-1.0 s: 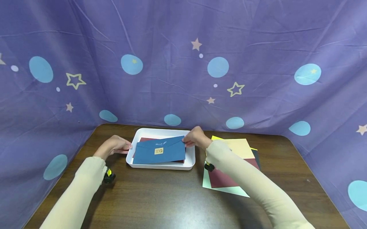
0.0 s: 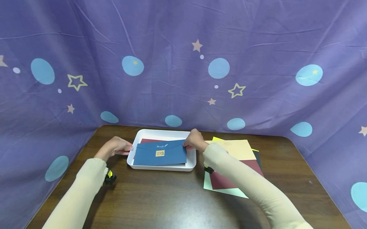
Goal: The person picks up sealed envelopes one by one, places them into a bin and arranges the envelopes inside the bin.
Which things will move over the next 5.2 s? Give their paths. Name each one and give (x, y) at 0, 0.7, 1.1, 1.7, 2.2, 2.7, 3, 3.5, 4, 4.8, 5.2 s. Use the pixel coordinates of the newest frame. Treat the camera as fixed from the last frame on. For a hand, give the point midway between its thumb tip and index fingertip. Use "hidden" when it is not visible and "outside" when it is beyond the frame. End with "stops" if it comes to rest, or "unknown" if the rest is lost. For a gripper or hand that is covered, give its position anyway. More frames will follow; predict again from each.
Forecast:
maroon envelope: (222, 181) (222, 181) (222, 181) (222, 181) (222, 181) (222, 181) (222, 181) (222, 181) (238, 172) stops
right hand: (181, 146) (181, 146) (182, 146) (183, 144) (194, 145) (208, 158) (217, 164) (225, 168) (227, 169) stops

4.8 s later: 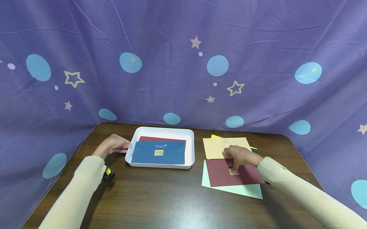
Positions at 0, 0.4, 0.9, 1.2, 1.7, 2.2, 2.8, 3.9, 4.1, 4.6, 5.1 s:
maroon envelope: (234, 173) (234, 172) (234, 172) (234, 172) (235, 171) (235, 170) (233, 170) (234, 168) (232, 165) (225, 158) (217, 147)
right hand: (227, 167) (228, 166) (228, 167) (230, 165) (233, 162) (234, 161) (236, 159) (236, 156) (235, 155) (233, 150) (225, 141)

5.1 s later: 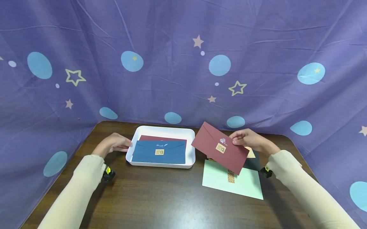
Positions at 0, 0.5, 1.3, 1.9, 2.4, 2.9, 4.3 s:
maroon envelope: (221, 148) (211, 148) (197, 153) (195, 154) (197, 155) (192, 152) (171, 149)
right hand: (226, 141) (216, 140) (200, 142) (202, 145) (211, 149) (205, 141) (185, 136)

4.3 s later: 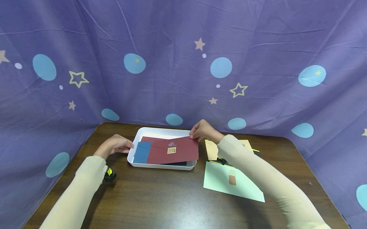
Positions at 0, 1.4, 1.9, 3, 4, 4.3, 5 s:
maroon envelope: (173, 150) (161, 149) (160, 150) stops
right hand: (186, 137) (176, 138) (174, 139) (179, 141) (180, 136) (190, 132) (211, 130)

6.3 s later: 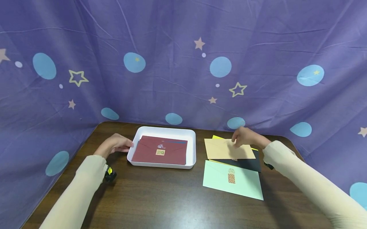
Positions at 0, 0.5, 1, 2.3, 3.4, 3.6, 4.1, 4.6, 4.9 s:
right hand: (229, 145) (221, 162) (222, 171) (221, 173) (225, 171) (227, 170) (236, 165) stops

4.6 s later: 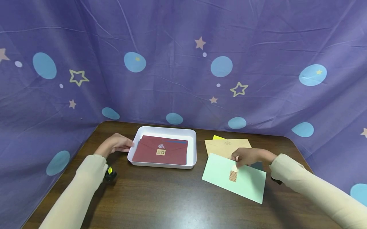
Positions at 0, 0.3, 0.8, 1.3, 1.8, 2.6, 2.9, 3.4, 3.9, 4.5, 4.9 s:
mint green envelope: (234, 177) (234, 175) (233, 168) (227, 152) (215, 151) (202, 151) (199, 153) (196, 153) (197, 154) (193, 151) (183, 151)
right hand: (233, 166) (235, 164) (235, 157) (230, 143) (216, 140) (202, 141) (200, 143) (200, 144) (210, 145) (207, 139) (199, 139)

